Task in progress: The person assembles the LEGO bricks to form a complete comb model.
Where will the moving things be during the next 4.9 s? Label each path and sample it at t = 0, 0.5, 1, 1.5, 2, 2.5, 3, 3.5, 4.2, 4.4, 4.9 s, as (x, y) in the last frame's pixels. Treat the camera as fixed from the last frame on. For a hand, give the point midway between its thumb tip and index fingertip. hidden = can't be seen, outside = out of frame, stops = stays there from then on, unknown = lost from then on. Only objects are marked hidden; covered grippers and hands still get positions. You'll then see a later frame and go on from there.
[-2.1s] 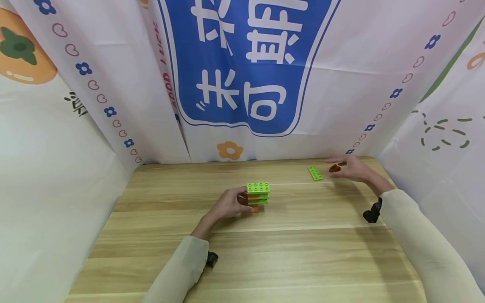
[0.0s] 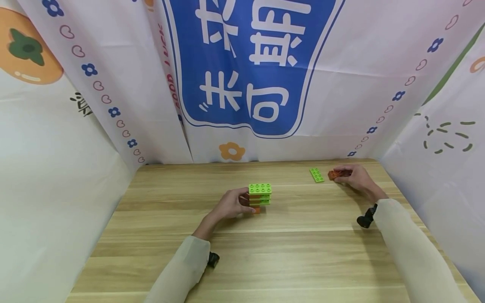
small orange LEGO brick: (333, 174) (332, 173) (326, 170) (317, 170) (306, 172) (295, 174) (284, 177) (274, 179) (261, 181) (259, 182) (256, 184)
right hand: (328, 175) (327, 174) (321, 172) (311, 172) (300, 173) (289, 176) (279, 178) (268, 180) (254, 183) (252, 184) (250, 185)

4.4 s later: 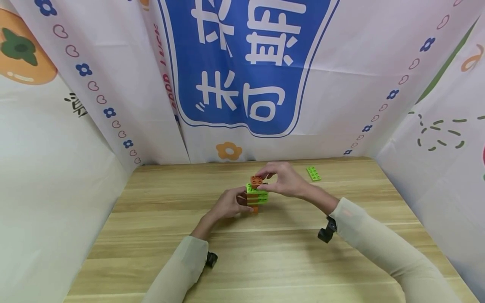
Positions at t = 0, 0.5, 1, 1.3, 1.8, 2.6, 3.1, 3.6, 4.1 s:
right hand: (250, 183) (247, 185) (245, 185) (244, 184) (244, 185) (244, 185) (249, 182) (263, 176) (274, 176)

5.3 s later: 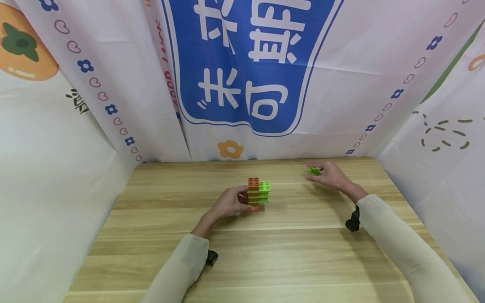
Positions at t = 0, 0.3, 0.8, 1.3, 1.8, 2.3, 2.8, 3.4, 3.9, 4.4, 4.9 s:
flat lime green LEGO plate: (314, 171) (314, 171) (315, 172) (315, 173) (315, 173) (315, 175) (313, 178) (308, 178) (301, 177) (295, 174) (286, 173)
right hand: (300, 172) (304, 171) (305, 173) (305, 173) (306, 174) (308, 176) (306, 178) (300, 178) (294, 177) (287, 175) (278, 174)

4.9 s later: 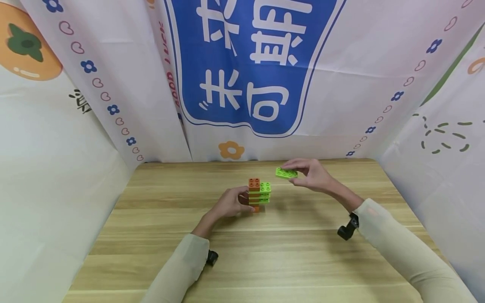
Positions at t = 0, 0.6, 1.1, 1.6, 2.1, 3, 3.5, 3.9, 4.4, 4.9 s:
flat lime green LEGO plate: (286, 173) (272, 176) (264, 179) (261, 180) stops
right hand: (279, 175) (265, 178) (257, 181) (254, 182) (249, 183) (249, 184) (249, 184) (250, 184) (252, 183) (257, 186)

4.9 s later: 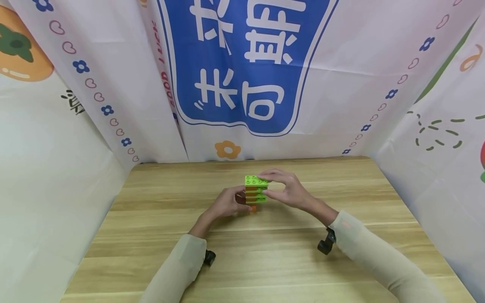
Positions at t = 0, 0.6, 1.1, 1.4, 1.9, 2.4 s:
orange and green LEGO comb assembly: (255, 197) (255, 193) (256, 190) stops
small orange LEGO brick: (251, 188) (251, 179) (253, 172) (251, 168) stops
flat lime green LEGO plate: (256, 180) (256, 172) (257, 166) stops
left hand: (246, 202) (245, 198) (246, 191) (244, 186) stops
right hand: (254, 185) (254, 181) (256, 175) stops

